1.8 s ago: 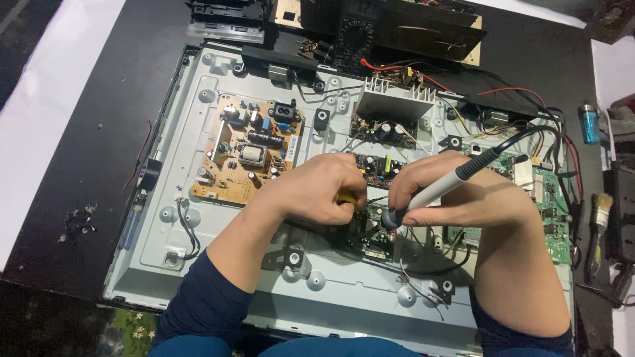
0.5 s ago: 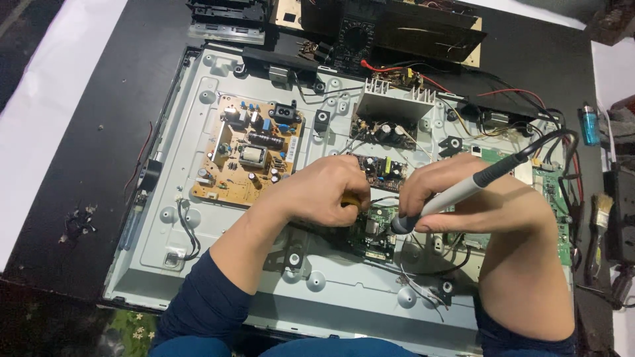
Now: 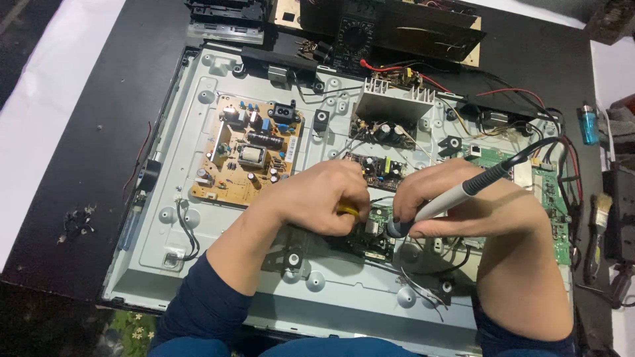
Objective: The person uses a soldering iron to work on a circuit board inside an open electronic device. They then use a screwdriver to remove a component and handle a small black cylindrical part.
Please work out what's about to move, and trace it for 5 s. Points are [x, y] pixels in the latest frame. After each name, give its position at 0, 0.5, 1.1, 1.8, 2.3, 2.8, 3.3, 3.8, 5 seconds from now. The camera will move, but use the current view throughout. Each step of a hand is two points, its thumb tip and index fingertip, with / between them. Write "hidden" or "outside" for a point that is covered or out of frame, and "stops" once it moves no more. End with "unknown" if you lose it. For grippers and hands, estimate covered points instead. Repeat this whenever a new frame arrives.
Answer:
white and gray soldering iron: [449, 198] [450, 199] [451, 200] [457, 199] [448, 196] [449, 200] [468, 195] [460, 192] [467, 190]
right hand: [413, 234]/[407, 228] [413, 235]/[409, 229] [415, 235]/[409, 230] [417, 233]/[412, 230] [413, 232]/[408, 225] [415, 238]/[409, 232] [430, 230]/[426, 226] [422, 228]/[419, 224] [429, 221]/[421, 217]

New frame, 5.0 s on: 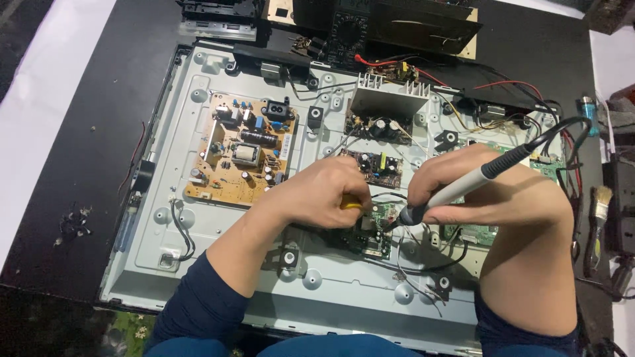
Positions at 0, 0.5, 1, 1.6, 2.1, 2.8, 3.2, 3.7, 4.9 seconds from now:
left hand: [354, 207]/[360, 212] [353, 206]/[360, 208] [358, 202]/[360, 206] [359, 204]/[367, 207] [357, 200]/[361, 202] [355, 201]/[357, 202] [355, 201]/[360, 203] [357, 201]/[358, 203] [353, 197]/[353, 196]
right hand: [426, 217]/[418, 213] [418, 220]/[413, 214] [424, 215]/[422, 213] [423, 218]/[419, 213] [428, 215]/[425, 210] [421, 219]/[417, 213] [423, 214]/[420, 208] [415, 217]/[415, 210] [414, 209]/[417, 202]

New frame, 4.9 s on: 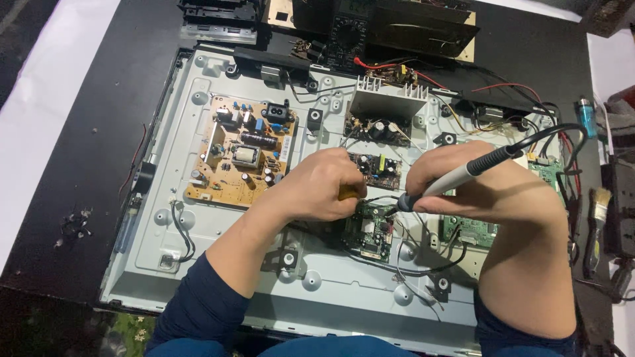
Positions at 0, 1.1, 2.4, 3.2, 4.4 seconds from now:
white and gray soldering iron: [453, 178] [453, 183] [453, 179] [457, 183] [456, 204]
yellow-handled screwdriver: [348, 193] [346, 193] [344, 188] [344, 189] [355, 215]
left hand: [352, 198]/[353, 198] [350, 199]/[351, 199] [348, 193]/[352, 191] [349, 194]/[352, 194] [359, 219]/[366, 220]
right hand: [412, 210]/[416, 203] [411, 215]/[411, 209] [409, 206]/[410, 199] [412, 213]/[410, 203] [423, 236]/[417, 230]

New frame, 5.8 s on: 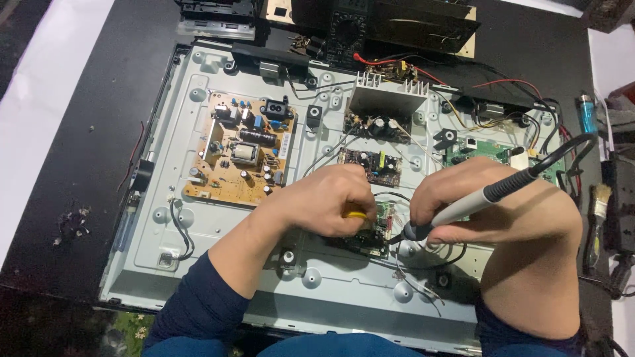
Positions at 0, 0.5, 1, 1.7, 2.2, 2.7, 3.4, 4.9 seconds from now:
white and gray soldering iron: [466, 205] [451, 207] [463, 207] [453, 209] [463, 210] [455, 211] [448, 208] [446, 208]
right hand: [431, 240]/[423, 232] [425, 242]/[414, 233] [432, 242]/[419, 234] [426, 243]/[415, 234] [432, 247]/[420, 237] [427, 247]/[416, 236] [419, 243]/[409, 234] [419, 241]/[410, 232]

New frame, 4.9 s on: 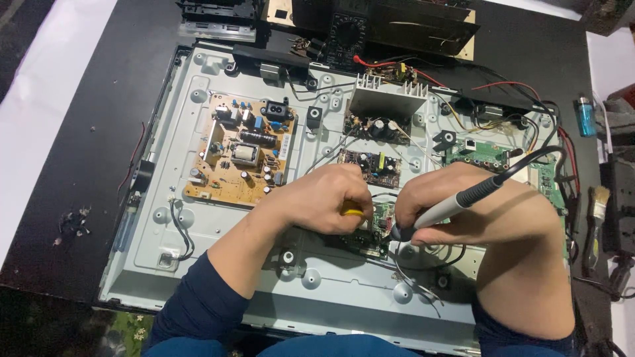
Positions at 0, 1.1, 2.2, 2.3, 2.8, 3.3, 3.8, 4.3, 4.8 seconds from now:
left hand: [358, 218]/[365, 218] [352, 212]/[359, 213] [350, 211]/[357, 212] [351, 211]/[359, 212] [349, 210]/[357, 212] [346, 211]/[352, 212] [348, 214]/[355, 216] [348, 215]/[353, 217] [350, 221]/[357, 221]

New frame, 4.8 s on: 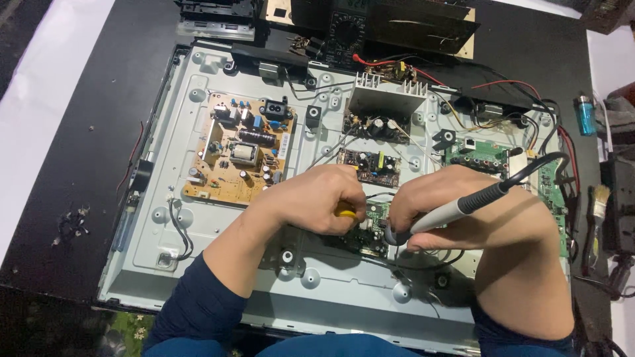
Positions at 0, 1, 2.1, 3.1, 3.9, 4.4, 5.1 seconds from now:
white and gray soldering iron: [443, 213] [433, 216] [433, 216] [433, 216] [432, 215] [458, 211] [444, 210]

